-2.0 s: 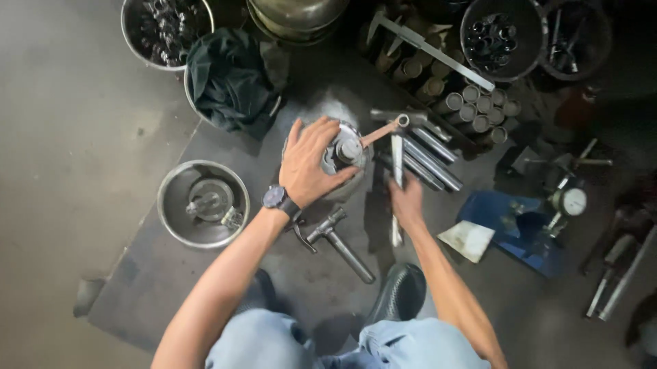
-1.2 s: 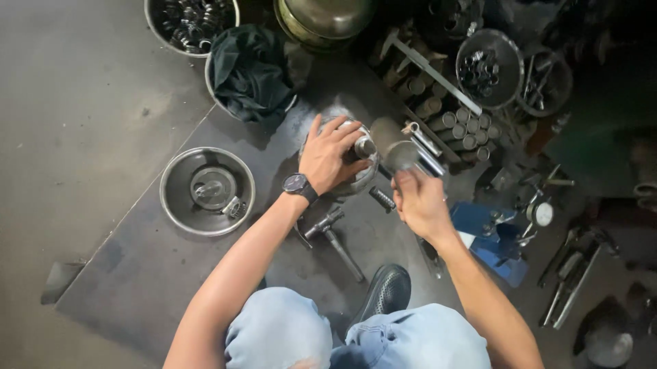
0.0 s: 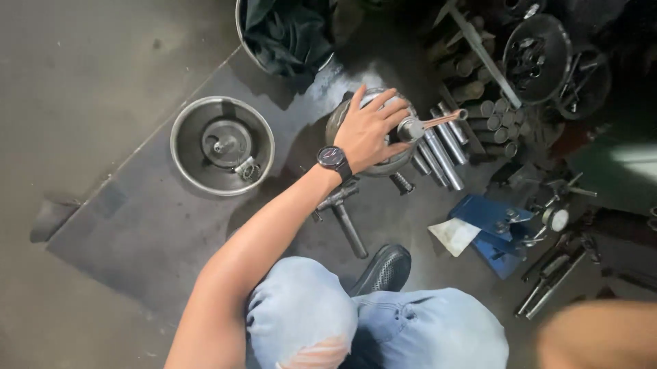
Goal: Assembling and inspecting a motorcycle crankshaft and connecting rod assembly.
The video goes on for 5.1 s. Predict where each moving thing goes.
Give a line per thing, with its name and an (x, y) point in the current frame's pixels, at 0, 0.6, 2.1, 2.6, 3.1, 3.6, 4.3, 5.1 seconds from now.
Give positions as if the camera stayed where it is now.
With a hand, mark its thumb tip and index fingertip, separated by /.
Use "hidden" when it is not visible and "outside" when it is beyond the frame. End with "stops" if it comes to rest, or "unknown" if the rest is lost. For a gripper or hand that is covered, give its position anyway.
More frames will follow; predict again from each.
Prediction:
crankshaft half with copper-coloured connecting rod: (390, 127) (389, 117) (389, 128) (400, 171) (382, 166) outside hidden (255, 113)
large steel hammer with long handle: (634, 160) (430, 209) (439, 253) stops
left hand: (405, 147)/(405, 112) (386, 130)/(393, 104) (333, 94)/(378, 89) (367, 121)/(400, 127) (337, 117)/(368, 118) unknown
right hand: (461, 189)/(457, 194) (428, 212)/(431, 218) (405, 139)/(440, 109) (453, 95)/(428, 75) (406, 105)/(381, 84) unknown

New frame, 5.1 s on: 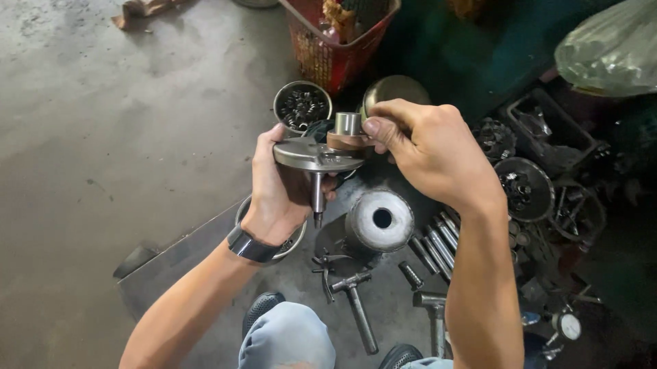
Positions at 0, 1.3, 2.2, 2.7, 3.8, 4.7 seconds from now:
crankshaft half with copper-coloured connecting rod: (320, 156) (409, 236) (407, 239) (413, 236) (408, 233) (424, 237)
large steel hammer with long handle: (437, 323) (437, 323) (448, 359) (456, 357) outside (489, 294)
left hand: (275, 123)/(321, 144) (401, 255)/(401, 203) (414, 254)/(420, 226) (418, 231)/(410, 212) (405, 260)/(397, 216) (415, 266)/(418, 231)
right hand: (368, 125)/(371, 110) (414, 245)/(428, 225) (438, 363)/(456, 364) (450, 360)/(461, 362) (460, 272)/(458, 283) (460, 274)/(459, 292)

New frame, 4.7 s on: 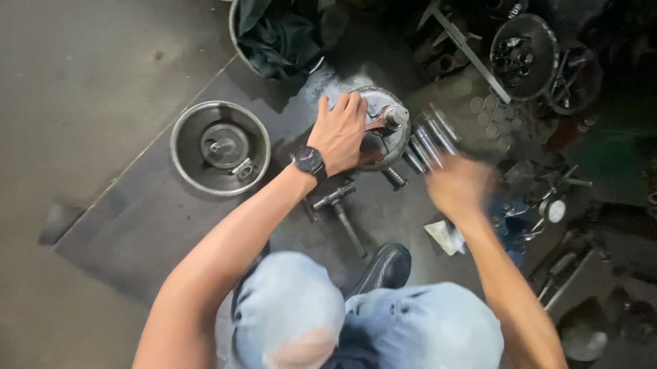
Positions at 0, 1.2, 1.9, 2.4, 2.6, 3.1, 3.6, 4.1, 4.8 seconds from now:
crankshaft half with copper-coloured connecting rod: (377, 122) (366, 128) (364, 132) (363, 133) (362, 133) (363, 132) (361, 130) (358, 130) (365, 128)
large steel hammer with long handle: (452, 169) (425, 219) stops
left hand: (372, 157)/(369, 116) (365, 159)/(351, 107) (364, 162)/(349, 109) (362, 164)/(347, 111) stops
right hand: (420, 153)/(420, 170) (414, 120)/(412, 112) (387, 99)/(403, 90) (387, 102)/(408, 93) (379, 103)/(405, 91) (405, 88)/(403, 90) (424, 77)/(429, 74) (413, 83)/(412, 77) (406, 90)/(410, 70)

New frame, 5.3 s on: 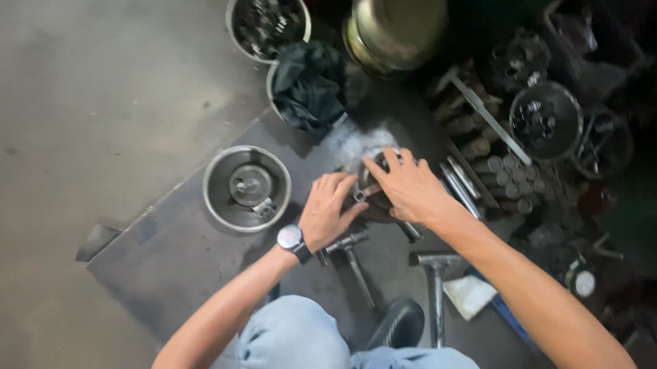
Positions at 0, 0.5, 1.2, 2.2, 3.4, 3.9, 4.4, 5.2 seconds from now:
crankshaft half with copper-coloured connecting rod: (380, 182) (430, 189) hidden hidden outside hidden hidden hidden
left hand: (362, 206)/(356, 178) (404, 221)/(388, 152) unknown
right hand: (393, 209)/(364, 155) (425, 232)/(423, 134) (456, 139)/outside (478, 230)/(478, 111) (526, 255)/(462, 232) unknown

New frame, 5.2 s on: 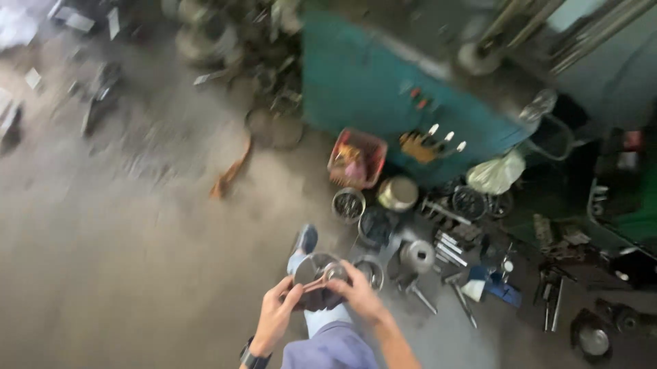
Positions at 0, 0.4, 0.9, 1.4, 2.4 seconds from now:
crankshaft half with copper-coloured connecting rod: (319, 281) (356, 151) (349, 120) (350, 123) (342, 118)
large hollow steel cylinder: hidden outside outside outside (391, 16)
left hand: (301, 285)/(309, 279) (340, 147)/(344, 150) (328, 73)/(333, 68) (325, 47)/(331, 23) (352, 46)/(355, 48)
right hand: (331, 283)/(327, 268) (365, 153)/(365, 146) (349, 122)/(360, 121) (347, 122)/(363, 129) (339, 116)/(354, 127)

